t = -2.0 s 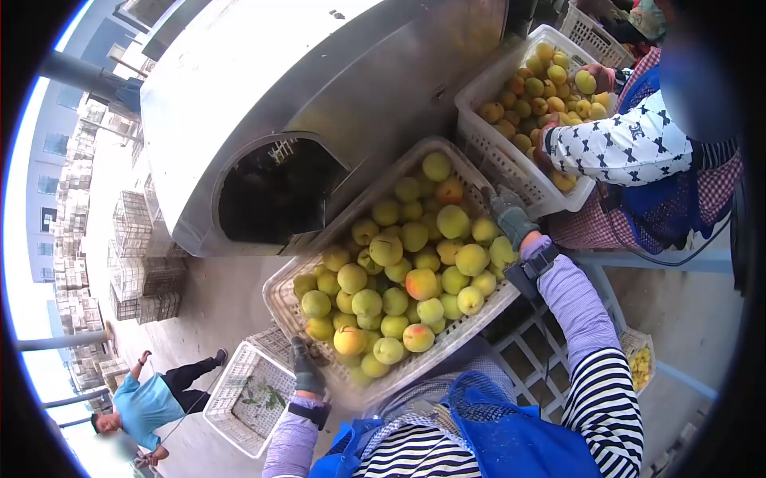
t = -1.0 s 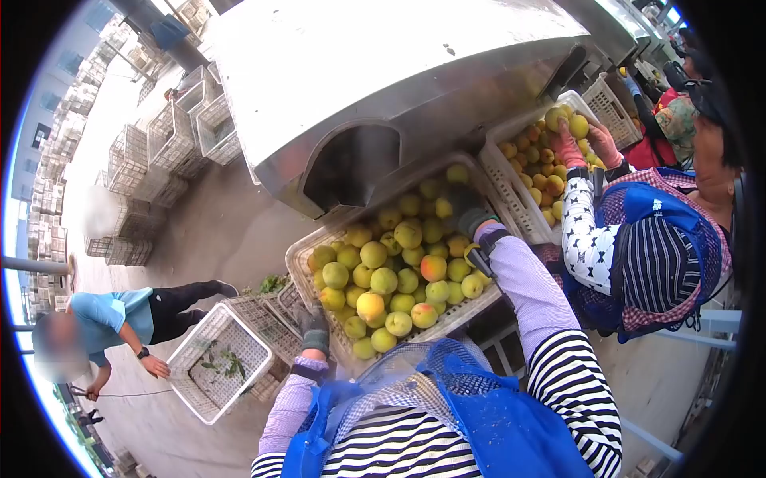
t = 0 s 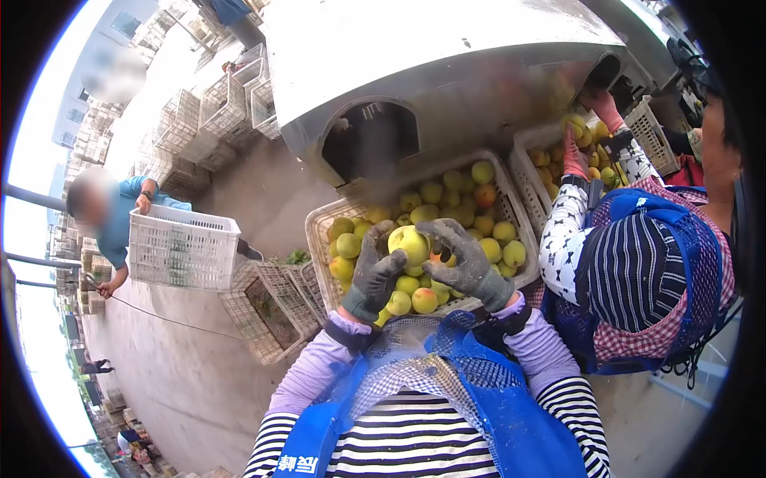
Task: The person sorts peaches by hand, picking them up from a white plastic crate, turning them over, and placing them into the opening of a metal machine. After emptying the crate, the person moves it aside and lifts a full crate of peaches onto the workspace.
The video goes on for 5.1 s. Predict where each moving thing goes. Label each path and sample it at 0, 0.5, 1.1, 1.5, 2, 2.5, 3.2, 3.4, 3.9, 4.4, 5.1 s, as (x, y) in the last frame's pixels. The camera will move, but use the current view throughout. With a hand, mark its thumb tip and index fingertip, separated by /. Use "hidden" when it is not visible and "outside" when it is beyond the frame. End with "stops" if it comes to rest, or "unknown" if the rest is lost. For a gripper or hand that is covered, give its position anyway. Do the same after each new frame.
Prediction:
yellow-green peach: (408, 245) (398, 231) hidden hidden hidden hidden hidden hidden hidden hidden hidden
red and yellow mottled peach: hidden hidden (418, 210) (413, 216) (397, 219) (363, 176) hidden hidden hidden hidden hidden
yellow peach: hidden hidden (379, 227) (381, 239) (374, 245) (338, 232) (363, 164) hidden hidden hidden hidden
red-blushed yellow peach: (444, 257) (444, 257) (444, 257) (444, 257) (444, 257) (444, 257) (444, 257) (444, 257) (423, 239) (387, 221) hidden
yellow-green peach: hidden hidden hidden hidden hidden (359, 247) (359, 247) (374, 252) (379, 251) (357, 235) (330, 214)
left hand: (401, 251)/(401, 225) (386, 235)/(378, 220) (381, 238)/(372, 214) (373, 230)/(383, 221) (376, 233)/(381, 220) (324, 229)/(336, 211) (345, 240)/(344, 226) (383, 265)/(382, 240) (388, 238)/(397, 232) (377, 237)/(378, 209) (321, 219)/(345, 202)
right hand: (423, 274)/(422, 223) (383, 251)/(406, 208) (410, 200)/(422, 182) (404, 222)/(409, 204) (389, 241)/(405, 197) (356, 193)/(365, 159) (360, 176)/(377, 154) (368, 164)/(381, 144) (419, 258)/(425, 220) (384, 245)/(397, 198) (351, 228)/(365, 183)

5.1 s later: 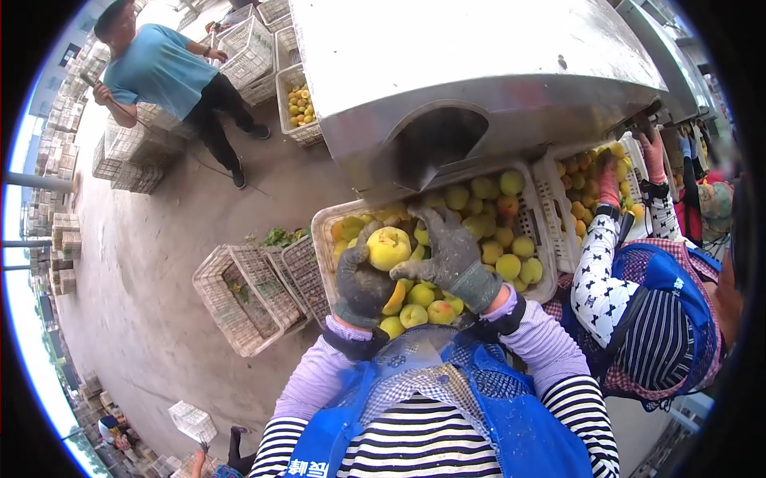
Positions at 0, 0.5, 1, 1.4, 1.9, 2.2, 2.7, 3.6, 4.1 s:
yellow-green peach: (389, 249) (409, 236) (401, 147) hidden hidden hidden hidden hidden hidden
orange-yellow peach: (394, 298) (394, 298) (394, 298) (386, 296) (389, 318) (389, 309) (390, 290) (410, 244) (404, 167)
yellow-green peach: hidden hidden (427, 282) (426, 280) (412, 289) (414, 283) (407, 252) hidden hidden
left hand: (361, 242)/(387, 219) (379, 232)/(399, 214) (378, 278)/(369, 252) (386, 292)/(392, 277) (391, 292)/(402, 268) (395, 289)/(402, 270) (387, 265)/(390, 244) (388, 258)/(391, 232) (367, 255)/(371, 236)
right hand: (399, 255)/(419, 200) (399, 260)/(426, 211) (398, 165)/(418, 140) (424, 294)/(426, 264) (422, 309)/(422, 263) (414, 302)/(424, 256) (398, 274)/(421, 227) (395, 274)/(423, 221) (394, 187)/(414, 151)

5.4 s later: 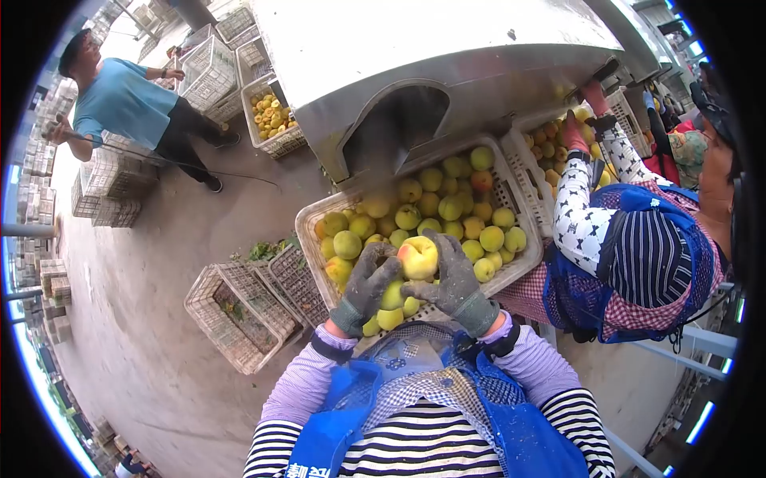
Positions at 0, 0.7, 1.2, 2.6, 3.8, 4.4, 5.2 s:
pale green peach: (391, 294) (365, 239) (405, 233) hidden hidden hidden hidden
yellow-green peach: hidden hidden hidden (354, 249) (378, 213) hidden hidden
yellow peach with leaves: hidden hidden hidden hidden hidden (406, 218) (415, 231)
left hand: (393, 260)/(397, 248) (337, 232)/(360, 213) (395, 248)/(393, 223) (358, 240)/(353, 228) (364, 226)/(369, 208) (392, 255)/(388, 239) (393, 247)/(395, 223)
right hand: (406, 286)/(427, 233) (377, 247)/(392, 196) (408, 257)/(414, 206) (369, 213)/(381, 187) (372, 231)/(389, 184) (404, 231)/(418, 208) (402, 258)/(422, 210)

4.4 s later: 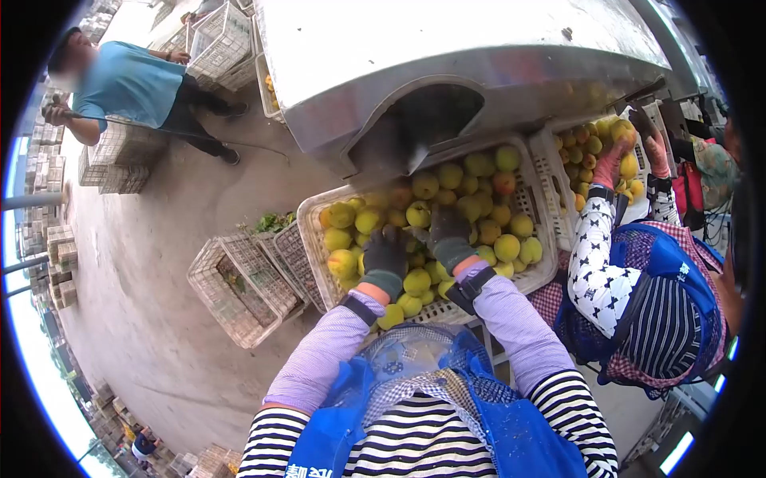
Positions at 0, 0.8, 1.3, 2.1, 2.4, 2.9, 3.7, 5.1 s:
yellow peach with leaves: (419, 215) (427, 247) (396, 119) hidden hidden hidden hidden hidden
yellow-green peach: hidden (401, 290) (373, 233) (397, 112) (392, 134) hidden hidden hidden
pale green peach: hidden hidden hidden hidden hidden (443, 252) (437, 235) hidden
yellow peach: hidden hidden hidden hidden hidden (419, 290) (402, 270) hidden
left hand: (399, 253)/(397, 235) (400, 265)/(405, 234) (348, 224)/(373, 207) (395, 248)/(380, 222) (419, 249)/(422, 225) (426, 264)/(432, 238) (394, 233)/(408, 225) (415, 249)/(410, 227)
right hand: (415, 230)/(433, 205) (409, 275)/(437, 223) (382, 162)/(407, 110) (408, 154)/(426, 121) (444, 231)/(429, 214) (452, 266)/(442, 226) (422, 259)/(446, 210) (407, 191)/(427, 159)

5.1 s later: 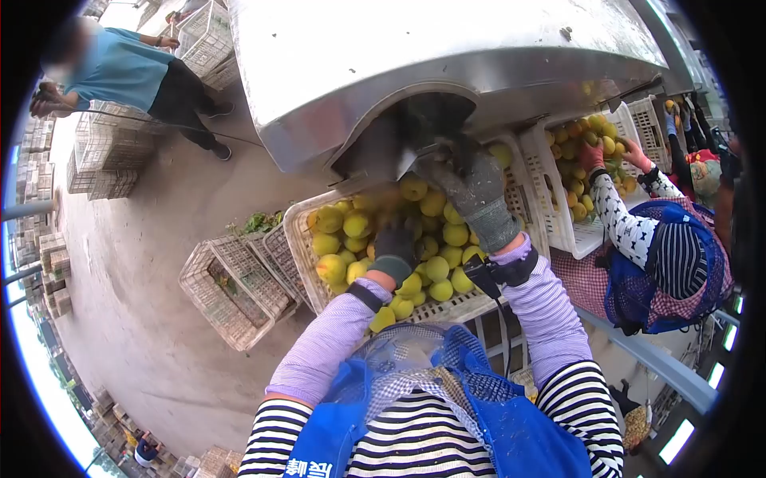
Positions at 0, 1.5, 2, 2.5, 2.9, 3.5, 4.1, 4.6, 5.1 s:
creased yellow-green peach: hidden hidden (459, 148) (475, 173) (445, 214) (411, 117) hidden hidden hidden
large yellow-green peach: hidden hidden hidden (404, 226) (416, 255) (374, 198) (390, 185) (416, 139) hidden
left hand: (417, 242)/(410, 219) (348, 164)/(380, 149) (385, 206)/(371, 183) (409, 208)/(409, 200) (417, 214)/(423, 192) (374, 193)/(367, 162) (370, 170)/(399, 156) (366, 158)/(380, 143) (402, 269)/(412, 247)
right hand: (412, 175)/(432, 140) (373, 192)/(394, 140) (450, 103)/(454, 89) (464, 198)/(467, 154) (450, 249)/(439, 185) (400, 146)/(429, 105) (382, 226)/(407, 139) (400, 163)/(435, 106) (438, 236)/(443, 206)

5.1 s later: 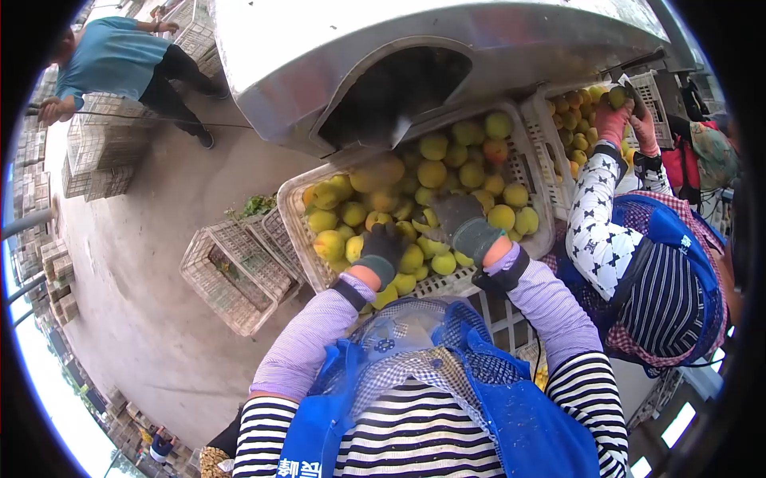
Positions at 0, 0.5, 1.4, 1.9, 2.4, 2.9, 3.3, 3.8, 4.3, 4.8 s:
pale yellow peach: (433, 217) (427, 246) hidden hidden hidden hidden hidden hidden hidden hidden
yellow-green peach: hidden (396, 275) (350, 206) (372, 180) (370, 89) hidden hidden hidden hidden hidden
creased yellow peach: hidden hidden hidden hidden hidden hidden (404, 230) (392, 131) hidden hidden
golden yellow peach: hidden hidden hidden hidden hidden (381, 229) (382, 271) (375, 204) (361, 204) (381, 203)
left hand: (392, 255)/(402, 233) (410, 257)/(411, 227) (338, 201)/(348, 180) (337, 174)/(370, 151) (363, 215)/(348, 191) (377, 233)/(380, 223) (398, 250)/(400, 209) (398, 199)/(357, 159) (367, 203)/(353, 174) (372, 198)/(361, 166)
right hand: (425, 224)/(430, 194) (418, 274)/(430, 221) (355, 127)/(375, 90) (367, 217)/(383, 148) (358, 114)/(376, 85) (413, 268)/(399, 235) (416, 258)/(418, 197) (371, 165)/(408, 113) (359, 121)/(371, 89) (370, 235)/(388, 164)

